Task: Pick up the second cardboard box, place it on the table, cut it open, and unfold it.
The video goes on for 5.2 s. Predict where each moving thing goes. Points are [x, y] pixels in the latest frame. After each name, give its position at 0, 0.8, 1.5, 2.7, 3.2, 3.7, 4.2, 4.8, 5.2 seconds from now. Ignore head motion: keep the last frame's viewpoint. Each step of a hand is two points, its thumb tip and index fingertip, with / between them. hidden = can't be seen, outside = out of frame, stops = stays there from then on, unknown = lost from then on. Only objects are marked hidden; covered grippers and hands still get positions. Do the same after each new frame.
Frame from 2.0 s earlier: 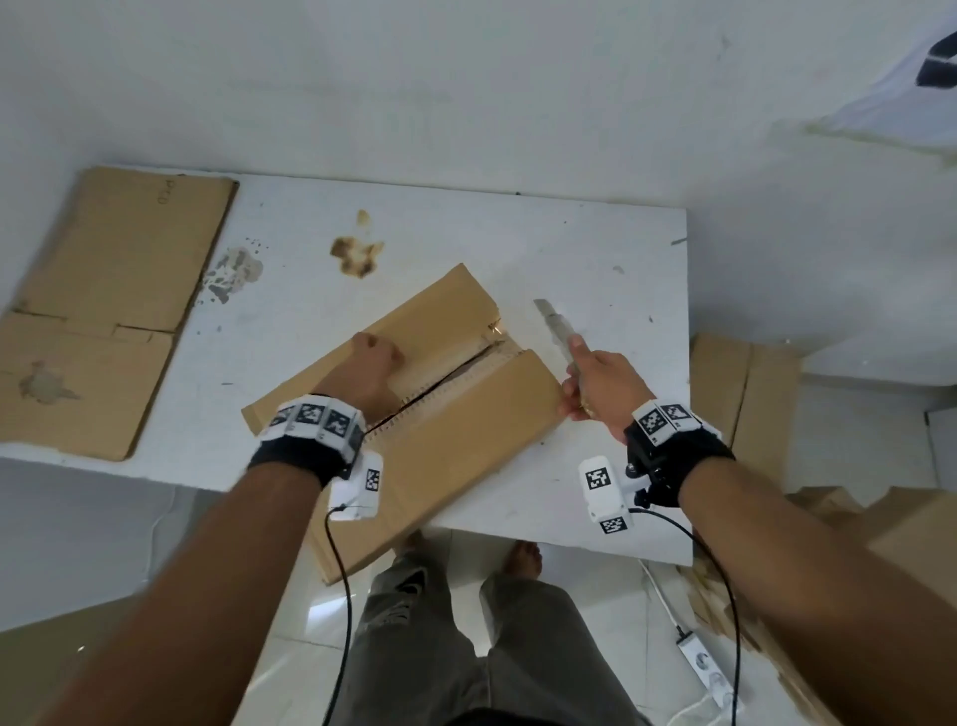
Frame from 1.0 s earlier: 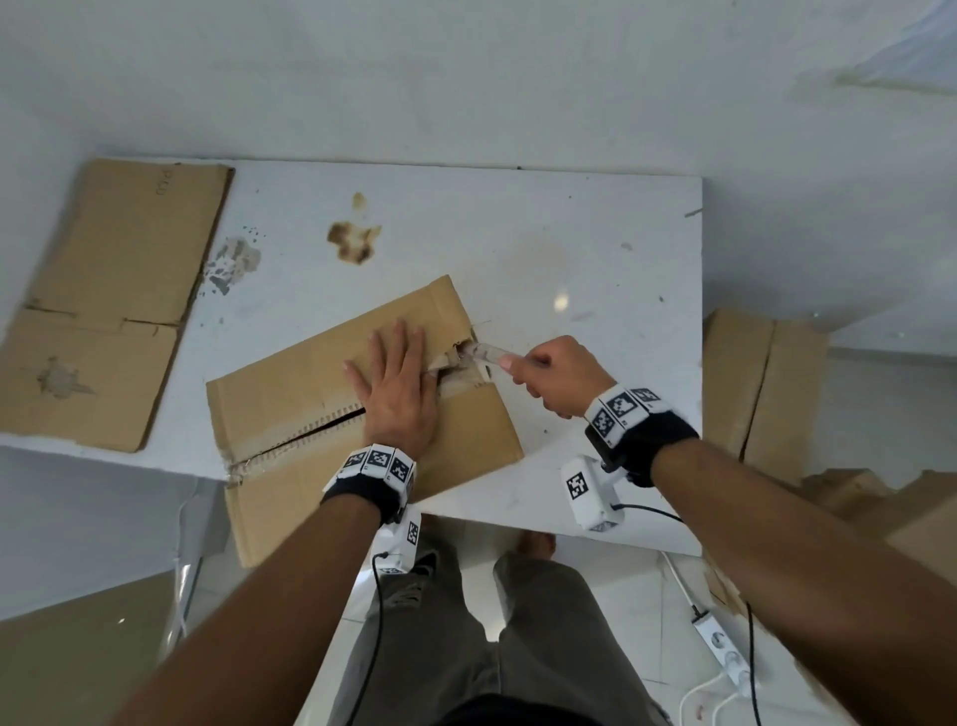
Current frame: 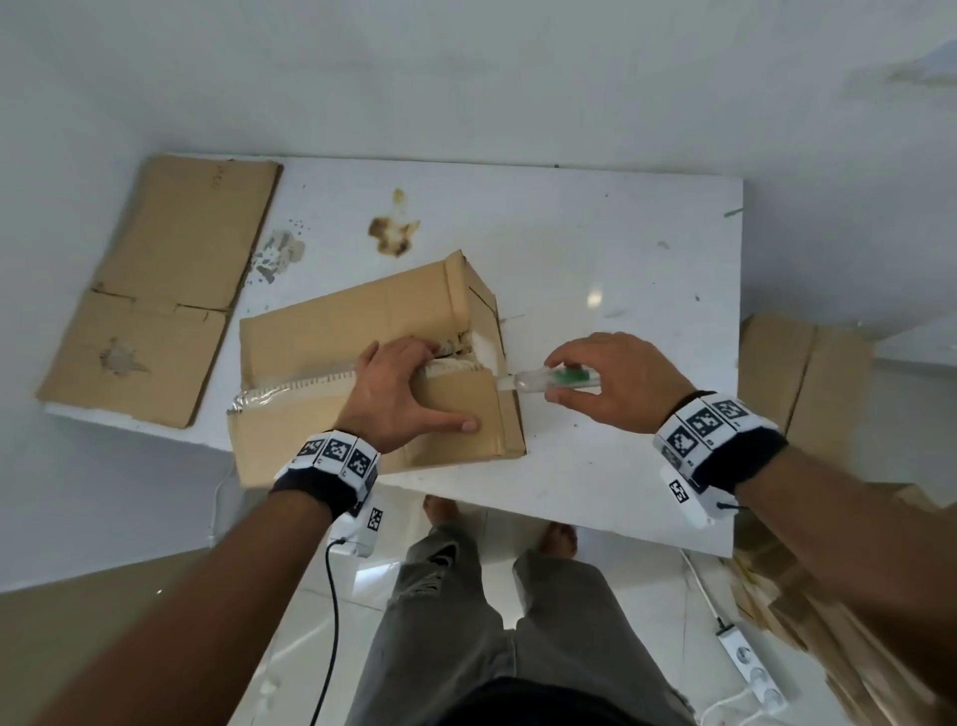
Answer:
cardboard box with green tea print inside: [374, 371] [397, 347] [388, 238] [263, 217] [273, 228] [298, 202] [295, 202] [367, 228] [299, 246]
green and yellow utility knife: [553, 380] [611, 381] [597, 383] stops
left hand: [473, 418]/[439, 360] [447, 440]/[461, 416] [407, 272]/[378, 258] [272, 257]/[296, 260] [241, 264]/[242, 253] [317, 212]/[327, 212] [269, 220]/[328, 235] [274, 185]/[273, 176] [195, 156]/[247, 210]
right hand: [549, 389]/[549, 365] [605, 413]/[610, 356] [434, 342]/[506, 308] [246, 281]/[279, 235] [268, 258]/[342, 210] [290, 329]/[395, 259] [328, 253]/[409, 200] [430, 284]/[474, 222] [308, 277]/[362, 206]

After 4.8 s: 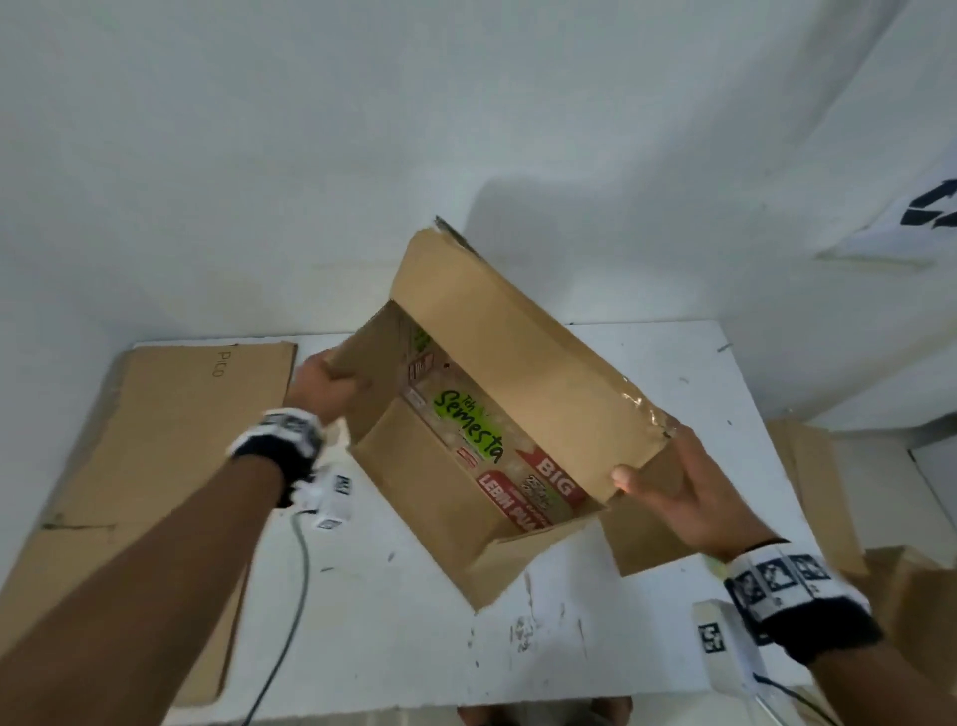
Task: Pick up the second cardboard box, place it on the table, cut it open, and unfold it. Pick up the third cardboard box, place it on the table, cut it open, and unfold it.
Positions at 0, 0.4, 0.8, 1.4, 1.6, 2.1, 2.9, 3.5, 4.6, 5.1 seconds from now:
cardboard box with green tea print inside: [501, 419] [402, 443] [430, 489] [436, 483] [437, 489] [432, 487] [470, 543] [155, 543] [240, 536] [240, 536]
left hand: [368, 382]/[359, 372] [318, 373]/[325, 409] [343, 510]/[314, 521] [493, 628]/[437, 545] [427, 455]/[386, 429] [390, 467]/[339, 389] [375, 589]/[358, 587] [16, 546]/outside [335, 556]/[313, 543] [880, 528]/[859, 523]
right hand: [615, 474]/[635, 408] [430, 476]/[462, 392] [505, 417]/[521, 417] [510, 570]/[539, 516] [468, 487]/[499, 436] [425, 437]/[433, 387] [540, 463]/[543, 455] [318, 465]/[323, 463] [441, 497]/[449, 497] [901, 551]/[906, 549]

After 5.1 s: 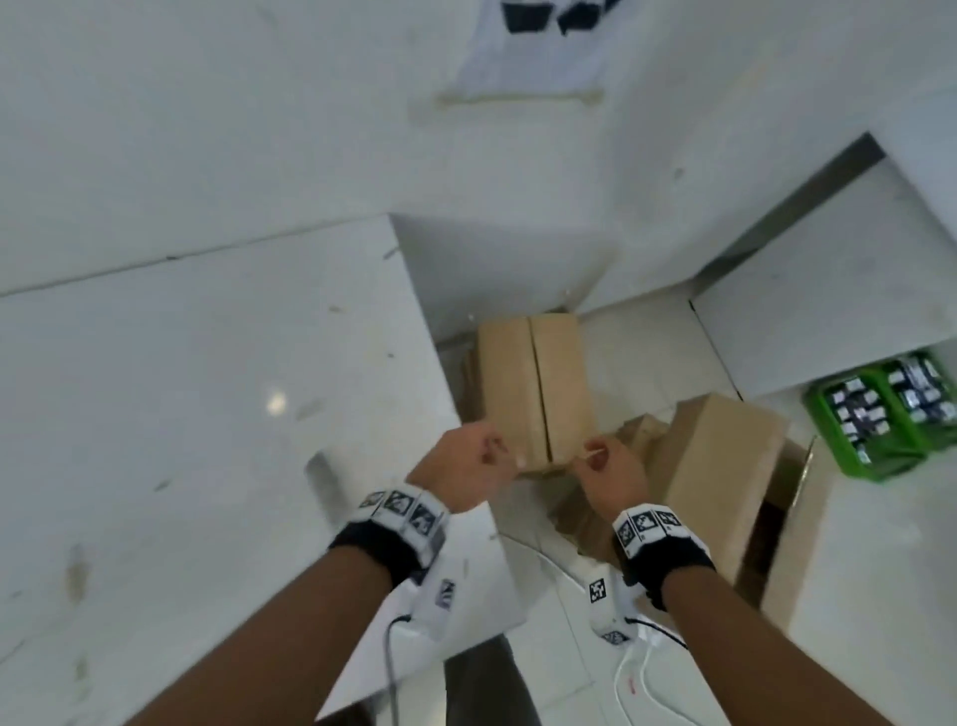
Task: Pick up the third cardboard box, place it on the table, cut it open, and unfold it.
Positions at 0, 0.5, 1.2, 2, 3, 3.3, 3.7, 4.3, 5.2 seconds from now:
green and yellow utility knife: [330, 494] [330, 494] [330, 494] [330, 494] [330, 494] [339, 500] [350, 508] outside outside
taped plain cardboard box: [534, 389] [539, 385] [535, 300] [365, 367] outside outside outside outside outside
left hand: [519, 461]/[503, 458] [530, 424]/[486, 437] [500, 342]/[420, 283] [268, 456]/[200, 305] outside outside outside outside outside
right hand: [572, 463]/[583, 455] [571, 442]/[599, 432] [592, 247]/[624, 200] [381, 385]/[382, 313] outside/[5, 460] [92, 545]/[144, 477] [333, 568]/[352, 532] outside outside

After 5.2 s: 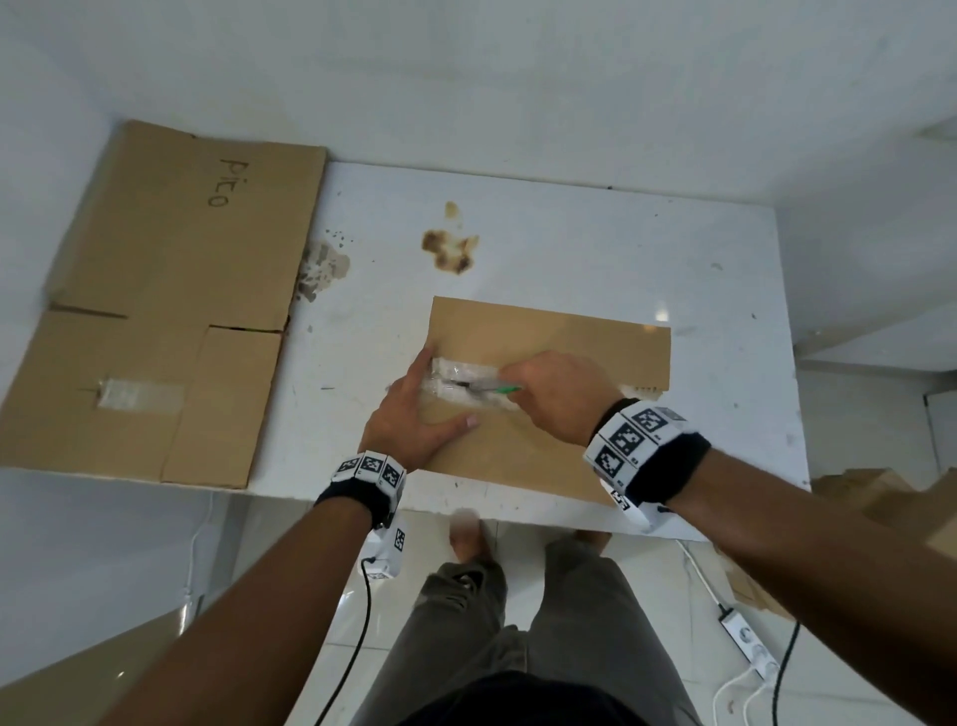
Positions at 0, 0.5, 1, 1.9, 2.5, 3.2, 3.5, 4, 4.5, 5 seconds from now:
green and yellow utility knife: [496, 388] [556, 394] [649, 400] [747, 417] [784, 355] [765, 353] [778, 347] [758, 346] [752, 361] [721, 412]
taped plain cardboard box: [538, 401] [535, 400] [522, 390] [544, 394] [553, 341] [557, 336] [562, 325] [549, 334] [527, 373] [521, 374]
left hand: [475, 415]/[430, 338] [519, 431]/[498, 375] [595, 444]/[569, 394] [623, 404]/[565, 405] [561, 310]/[509, 344] [597, 318]/[561, 341] [581, 298]/[541, 334] [592, 316]/[551, 339] [583, 371]/[549, 370] [576, 381]/[557, 336]
right hand: [515, 381]/[501, 388] [563, 399]/[568, 390] [653, 401]/[655, 395] [712, 421]/[705, 422] [720, 359]/[691, 344] [719, 366]/[702, 349] [727, 361]/[706, 343] [707, 359]/[695, 341] [729, 369]/[711, 379] [679, 399]/[662, 402]

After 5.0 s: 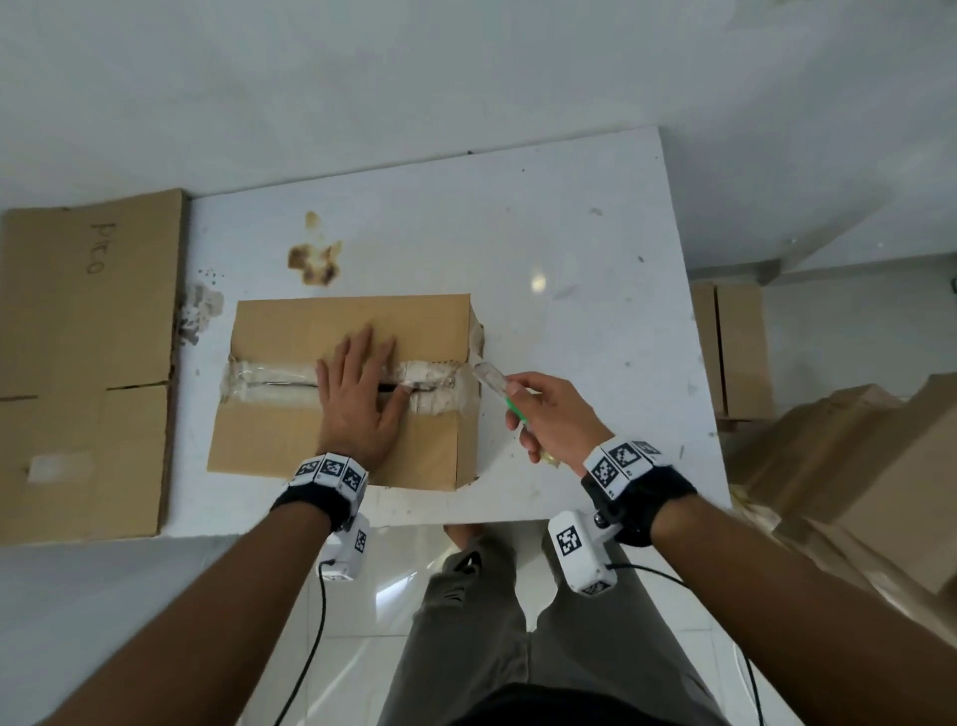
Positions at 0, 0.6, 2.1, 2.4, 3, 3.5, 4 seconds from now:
green and yellow utility knife: [511, 401] [498, 376] [519, 395] [354, 299] [477, 375] [435, 383] [479, 265]
taped plain cardboard box: [347, 389] [344, 386] [333, 403] [328, 409] [373, 430] [360, 434] [358, 442]
left hand: [407, 385]/[391, 339] [402, 375]/[388, 335] [368, 415]/[368, 363] [316, 466]/[256, 484] [362, 460]/[271, 370] [391, 412]/[314, 363] [369, 441]/[313, 371]
right hand: [507, 384]/[495, 390] [503, 370]/[496, 379] [517, 399]/[505, 404] [387, 317]/[381, 310] [471, 390]/[457, 370] [435, 392]/[447, 377] [488, 275]/[507, 259]

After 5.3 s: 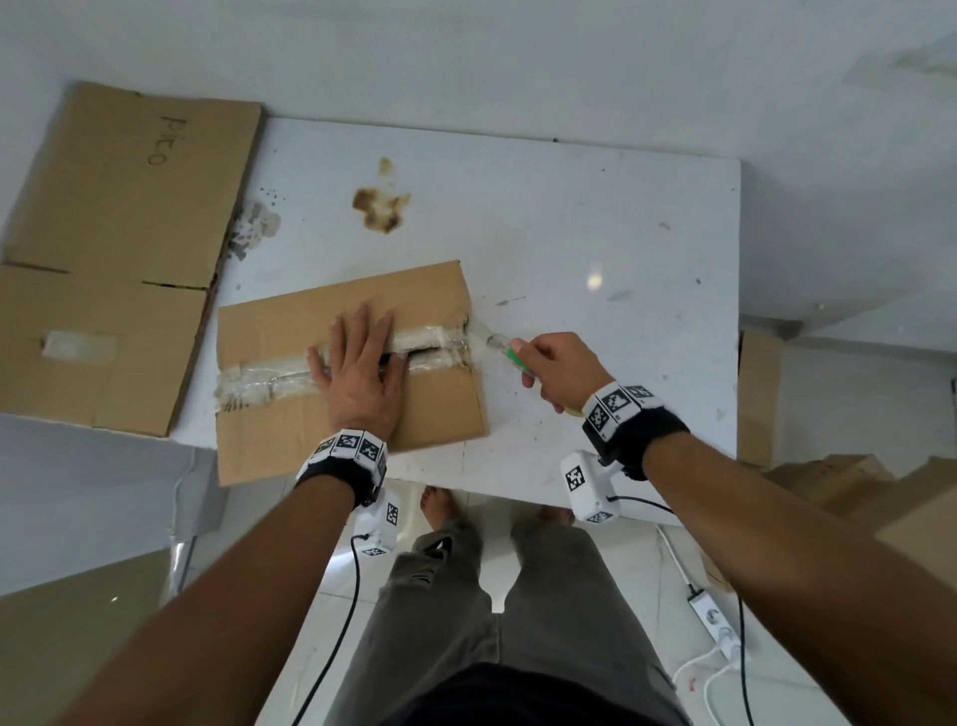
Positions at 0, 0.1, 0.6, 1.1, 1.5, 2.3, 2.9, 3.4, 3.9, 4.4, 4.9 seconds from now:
green and yellow utility knife: [516, 356] [505, 350] [499, 380] [527, 371] [535, 395] [562, 382] [570, 389] [576, 395] [576, 395] [576, 395] hidden
taped plain cardboard box: [350, 370] [349, 370] [342, 375] [343, 378] [347, 375] [355, 352] [366, 330] [351, 317] [347, 261] [381, 262] [392, 177]
left hand: [400, 351]/[386, 315] [399, 352]/[384, 316] [398, 362]/[389, 321] [442, 404]/[415, 379] [436, 375]/[407, 377] [450, 341]/[416, 340] [464, 403]/[430, 324] [422, 383]/[423, 324] [358, 400]/[339, 360] [341, 375]/[332, 339] [325, 138]/[317, 144]
right hand: [517, 339]/[528, 376] [504, 335]/[522, 371] [500, 365]/[529, 394] [545, 373]/[559, 385] [542, 406]/[547, 386] [550, 384]/[568, 380] [510, 334]/[528, 312] [465, 332]/[449, 274] [491, 182]/[503, 198] [496, 248]/[504, 275] [425, 206]/[452, 231]

